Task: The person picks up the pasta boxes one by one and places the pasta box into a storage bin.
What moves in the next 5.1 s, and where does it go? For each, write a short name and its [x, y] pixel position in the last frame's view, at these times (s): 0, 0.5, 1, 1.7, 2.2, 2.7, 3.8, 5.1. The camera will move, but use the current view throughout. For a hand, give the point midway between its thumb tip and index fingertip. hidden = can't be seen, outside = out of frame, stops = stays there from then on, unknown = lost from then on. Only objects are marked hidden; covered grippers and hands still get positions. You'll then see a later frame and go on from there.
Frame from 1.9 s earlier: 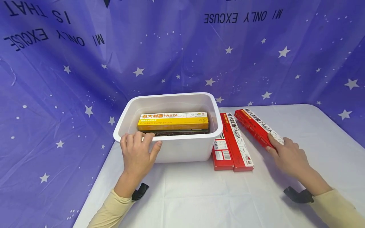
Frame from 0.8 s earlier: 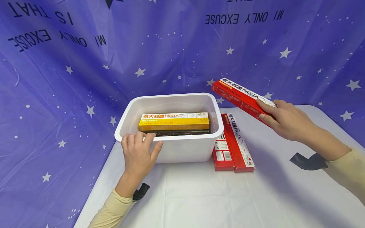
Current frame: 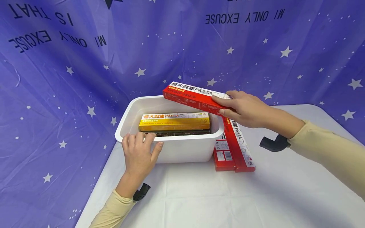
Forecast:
red pasta box: [198, 99] [177, 107] [166, 118] [166, 126] [168, 128] [170, 129] [173, 131] [175, 132]
right hand: [216, 106] [197, 112] [183, 121] [178, 129] [178, 131] [178, 131] [178, 134] [181, 138]

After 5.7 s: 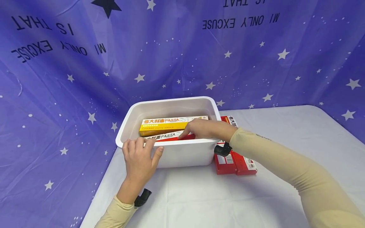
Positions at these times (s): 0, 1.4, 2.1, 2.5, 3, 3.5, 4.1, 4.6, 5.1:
red pasta box: [244, 163] [244, 163] [244, 163] [244, 163] [244, 163] [244, 163] [244, 163] [237, 143] [239, 142]
right hand: [182, 143] [184, 143] [185, 143] [185, 138] [213, 117] [237, 123] [238, 143] [234, 152] [239, 153]

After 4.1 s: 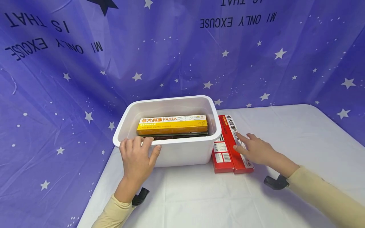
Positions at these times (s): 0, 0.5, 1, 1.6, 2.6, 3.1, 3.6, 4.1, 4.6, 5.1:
red pasta box: [236, 142] [234, 142] [236, 141] [244, 139] [246, 136] [251, 111] [231, 88] [193, 96] [171, 115] [165, 126]
right hand: [235, 141] [231, 151] [236, 152] [252, 152] [253, 149] [262, 122] [248, 98] [213, 102] [188, 117] [175, 128]

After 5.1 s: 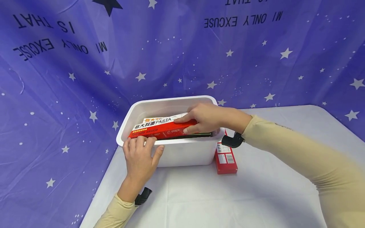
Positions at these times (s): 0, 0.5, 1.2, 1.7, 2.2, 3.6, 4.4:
red pasta box: [168, 127] [170, 130] [171, 132] [175, 133] [173, 133] [173, 136] [175, 136]
right hand: [178, 128] [177, 133] [181, 136] [185, 136] [183, 137] [187, 136] [226, 115]

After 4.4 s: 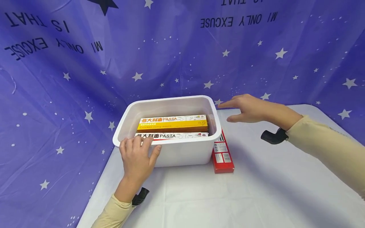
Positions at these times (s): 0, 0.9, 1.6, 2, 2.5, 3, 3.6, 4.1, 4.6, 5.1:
red pasta box: [221, 148] [221, 148] [221, 148] [221, 147] [231, 141] [233, 141] [242, 131] [243, 116] [240, 99] [212, 93]
right hand: [223, 115] [233, 130] [218, 147] [215, 150] [233, 149] [236, 150] [248, 139] [255, 123] [254, 106] [227, 98]

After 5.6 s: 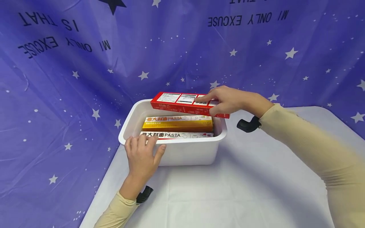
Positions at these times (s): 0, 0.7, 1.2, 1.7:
red pasta box: [189, 104] [177, 115] [173, 116] hidden
right hand: [202, 105] [185, 116] [182, 118] unknown

